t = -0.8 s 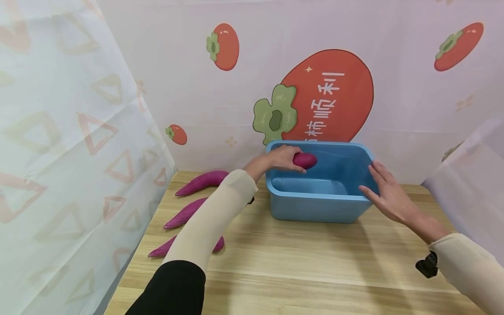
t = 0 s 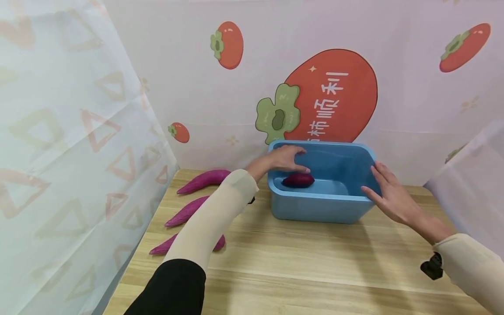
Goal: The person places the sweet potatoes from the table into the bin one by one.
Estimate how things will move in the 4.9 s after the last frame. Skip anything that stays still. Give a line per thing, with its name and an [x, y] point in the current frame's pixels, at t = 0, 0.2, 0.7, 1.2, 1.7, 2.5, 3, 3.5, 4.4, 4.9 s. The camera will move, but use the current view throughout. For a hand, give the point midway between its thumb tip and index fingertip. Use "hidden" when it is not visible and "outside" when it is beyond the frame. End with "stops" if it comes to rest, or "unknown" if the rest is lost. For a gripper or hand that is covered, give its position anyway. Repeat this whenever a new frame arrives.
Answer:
left hand: [309, 162] [309, 159] [306, 156] [302, 151] [289, 150] [257, 152] [237, 166] [228, 175] [216, 212] [213, 231]

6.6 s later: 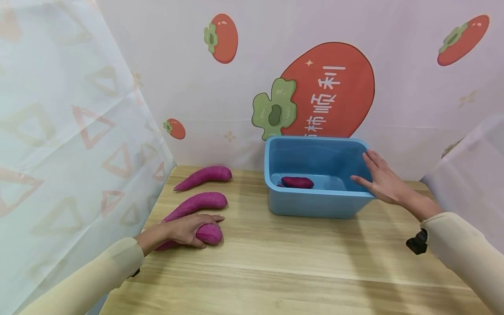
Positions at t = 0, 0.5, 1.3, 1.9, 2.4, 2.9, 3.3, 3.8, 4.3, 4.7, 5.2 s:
long purple sweet potato: [190, 234] [191, 229] [197, 214] [203, 199] [209, 186] [217, 171] [223, 166] [229, 160] [242, 152] [248, 150] [261, 147]
left hand: [214, 238] [213, 233] [219, 215] [226, 200] [233, 188] [240, 172] [247, 167] [255, 160] [266, 154] [275, 153] [288, 149]

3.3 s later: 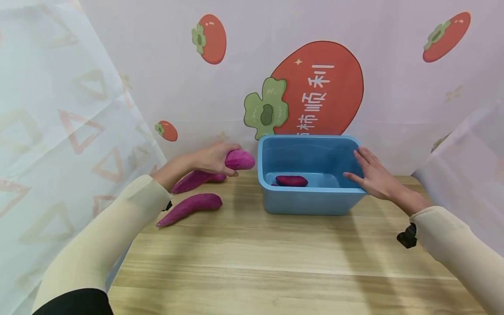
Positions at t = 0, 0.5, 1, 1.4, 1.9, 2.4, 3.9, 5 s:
long purple sweet potato: [215, 167] [221, 161] [234, 153] [241, 150] [254, 146] [267, 143] [308, 148] [308, 179]
left hand: [239, 167] [248, 160] [259, 154] [267, 153] [280, 149] [292, 145] [330, 151] [325, 145]

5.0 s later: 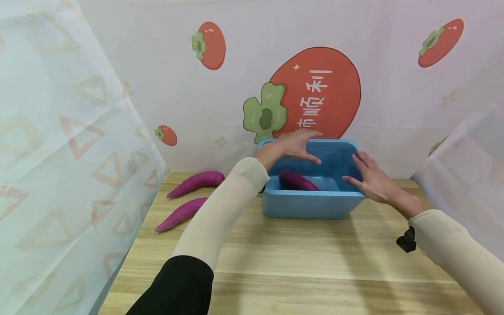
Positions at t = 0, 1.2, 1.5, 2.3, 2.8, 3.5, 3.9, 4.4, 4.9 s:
left hand: [323, 148] [306, 147] [303, 147] [292, 145] [281, 146] [259, 149] [246, 154] [234, 160] [226, 169]

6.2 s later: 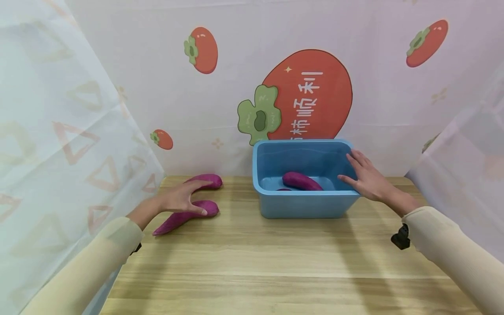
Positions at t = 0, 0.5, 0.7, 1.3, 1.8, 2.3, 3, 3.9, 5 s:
long purple sweet potato: [187, 213] [187, 212] [187, 212] [189, 212] [188, 213] [189, 211] [188, 212] [187, 207] [191, 190]
left hand: [209, 199] [208, 205] [208, 207] [209, 209] [209, 210] [209, 210] [209, 212] [206, 205] [209, 186]

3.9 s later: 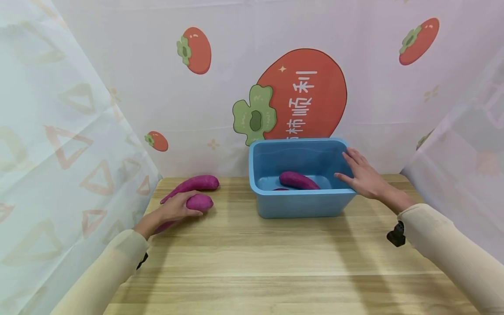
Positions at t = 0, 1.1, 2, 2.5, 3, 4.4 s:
long purple sweet potato: [182, 209] [184, 192] [188, 179] [191, 172] [196, 165] [229, 152]
left hand: [203, 207] [205, 187] [208, 173] [212, 165] [219, 158] [251, 149]

